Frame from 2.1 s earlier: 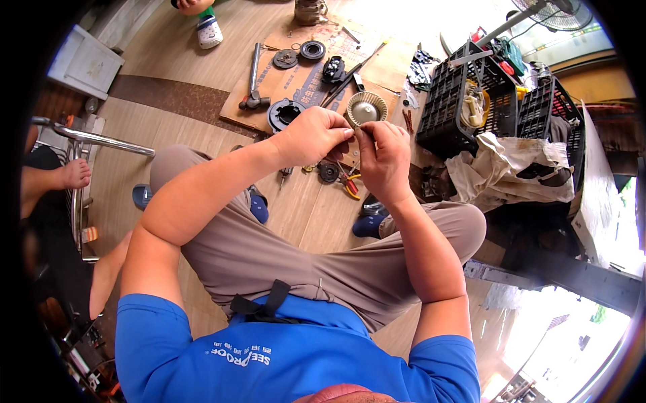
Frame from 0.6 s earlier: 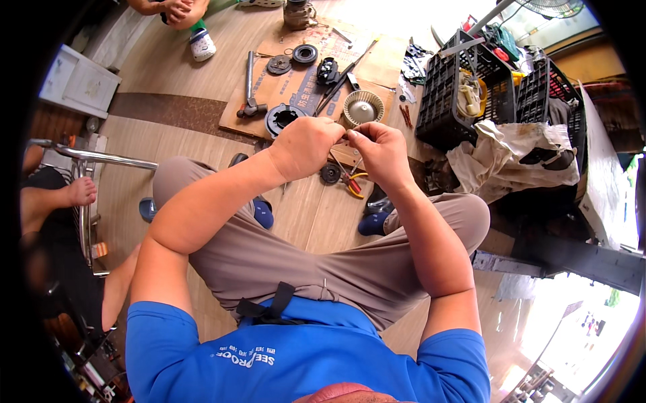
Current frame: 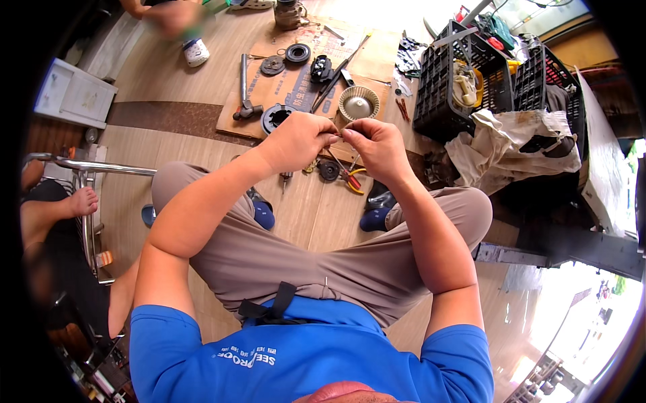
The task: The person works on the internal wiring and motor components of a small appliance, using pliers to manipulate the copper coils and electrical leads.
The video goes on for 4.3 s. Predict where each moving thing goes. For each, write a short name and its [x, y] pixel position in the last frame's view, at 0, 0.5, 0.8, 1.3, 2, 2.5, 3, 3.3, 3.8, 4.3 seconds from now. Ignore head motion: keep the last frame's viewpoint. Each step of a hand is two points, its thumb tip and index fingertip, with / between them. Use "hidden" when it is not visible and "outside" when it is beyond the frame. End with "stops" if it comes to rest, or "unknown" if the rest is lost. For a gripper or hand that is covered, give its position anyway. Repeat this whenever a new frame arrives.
twisted copper wire bundle: [339, 132] [334, 134] [339, 134] [340, 131] [338, 130] [343, 127] [344, 119] [343, 120] [343, 125] [340, 125]
left hand: [335, 134]/[331, 136] [333, 136]/[329, 145] [331, 139]/[330, 138] [333, 128]/[335, 143] [331, 131]/[332, 132] [323, 121]/[322, 127] [325, 118]/[324, 122] [322, 115]/[322, 113] [321, 117]/[320, 118] [323, 118]/[324, 121]
right hand: [345, 132]/[344, 132] [340, 135]/[342, 132] [343, 132]/[343, 138] [348, 128]/[343, 132] [341, 131]/[341, 134] [358, 124]/[356, 121] [356, 133]/[359, 120] [357, 130]/[360, 123] [355, 134]/[359, 126] [354, 138]/[355, 129]

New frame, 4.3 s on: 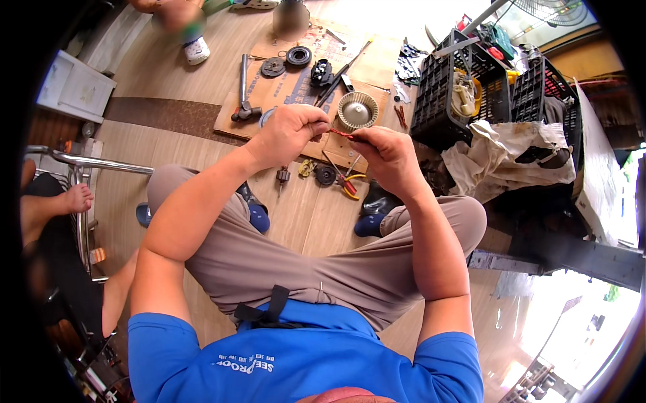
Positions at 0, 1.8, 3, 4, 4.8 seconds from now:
twisted copper wire bundle: [341, 133] [336, 133] [327, 137] [333, 122] [318, 123]
left hand: [325, 126]/[325, 128] [326, 115]/[335, 123] [324, 107]/[330, 115] [331, 116]/[345, 115] [310, 103]/[316, 111]
right hand: [355, 146]/[355, 137] [341, 143]/[348, 143] [327, 152]/[321, 165] [336, 143]/[323, 156] [317, 143]/[313, 159]

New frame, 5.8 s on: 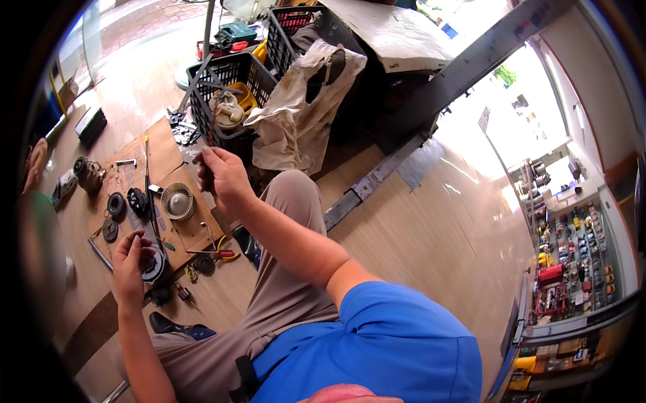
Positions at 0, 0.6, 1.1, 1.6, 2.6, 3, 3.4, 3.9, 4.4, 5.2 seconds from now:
twisted copper wire bundle: [211, 134] [213, 45] [211, 105] [210, 109] [194, 125] [198, 123] [201, 113] [204, 154] [207, 179] [213, 185]
left hand: [135, 238]/[142, 233] [135, 247]/[140, 243] [142, 250]/[146, 246] [147, 246]/[151, 243] [153, 248]/[157, 243] [155, 245]/[158, 242] [135, 238]/[139, 235] [46, 258]/[52, 252] [52, 256]/[57, 252] [63, 249]/[63, 246]
right hand: [209, 145]/[201, 156] [212, 62]/[203, 78] [209, 119]/[205, 131] [206, 125]/[202, 136] [209, 126]/[204, 135] [214, 124]/[207, 132] [213, 123]/[206, 132] [202, 178]/[208, 180] [220, 179]/[229, 177] [204, 95]/[203, 105]

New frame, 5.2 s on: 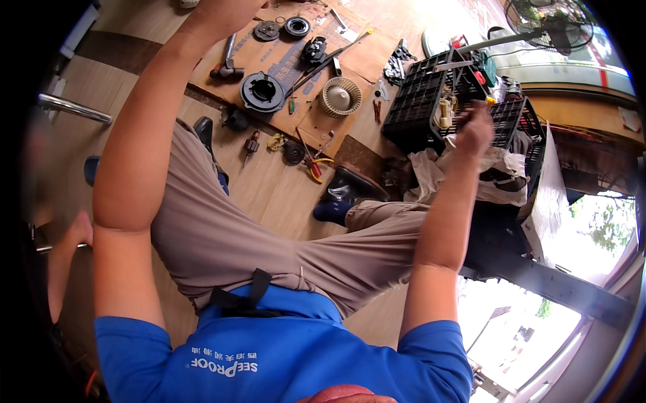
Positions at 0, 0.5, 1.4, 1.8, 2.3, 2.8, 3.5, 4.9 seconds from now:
twisted copper wire bundle: [387, 135] [381, 137] [382, 112] stops
motor armature with copper coils: [251, 145] [251, 145] [251, 145] [251, 145] [251, 145] [254, 145] [271, 129] [285, 41]
left hand: outside outside [273, 11]/[267, 6] [280, 7]/[274, 3] [283, 8]/[279, 7] [318, 12]/[308, 10] [305, 27]/[298, 23] [279, 50]/[287, 38]
right hand: [479, 105]/[470, 106] [371, 146]/[368, 155] [348, 152]/[349, 159] [331, 147]/[334, 151] [296, 151]/[302, 152] [248, 150]/[265, 151] [262, 127]/[266, 133] [321, 163]/[325, 156]

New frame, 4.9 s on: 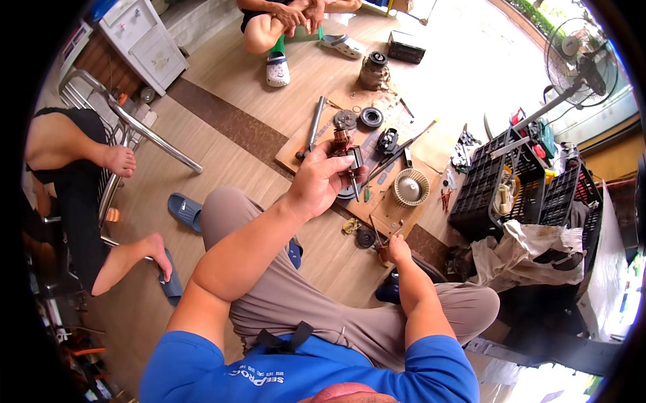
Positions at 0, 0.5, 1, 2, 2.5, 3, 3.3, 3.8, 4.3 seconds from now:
motor armature with copper coils: [345, 156] [344, 162] [360, 179] [353, 158] [348, 163] [359, 173] [365, 175] [377, 188] [374, 201]
yellow-handled cutting pliers: [384, 251] [381, 247] [429, 196] [407, 206] [405, 206] [415, 204] [415, 203] [404, 217] [414, 219]
left hand: [345, 156]/[352, 144] [314, 138]/[351, 145] [321, 136]/[371, 155] [321, 139]/[359, 152] [315, 143]/[358, 160] [328, 148]/[369, 168] [333, 149]/[374, 171] [350, 158]/[380, 183] [352, 159]/[372, 198]
right hand: [388, 247]/[393, 241] [386, 246]/[389, 247] [430, 200]/[428, 198] [400, 214]/[394, 204] [403, 209]/[396, 204] [411, 202]/[401, 197] [411, 195]/[399, 194] [384, 213]/[368, 203] [400, 207]/[383, 202]

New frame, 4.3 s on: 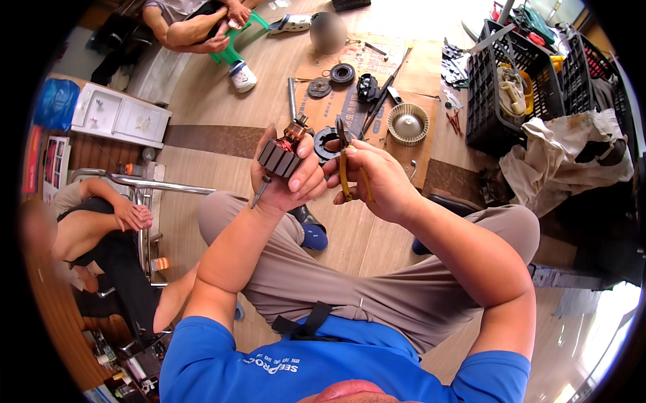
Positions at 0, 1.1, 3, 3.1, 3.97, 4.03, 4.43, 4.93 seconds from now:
motor armature with copper coils: [280, 158] [320, 179] [318, 161] stops
left hand: [268, 127]/[299, 154] [295, 160]/[343, 152] [289, 137]/[340, 156] [291, 138]/[344, 151] [285, 138]/[336, 173] [284, 139]/[336, 173] [285, 140]/[339, 165] [285, 138]/[335, 174]
right hand: [348, 150]/[332, 152] [349, 155]/[340, 155] [367, 152]/[362, 128] stops

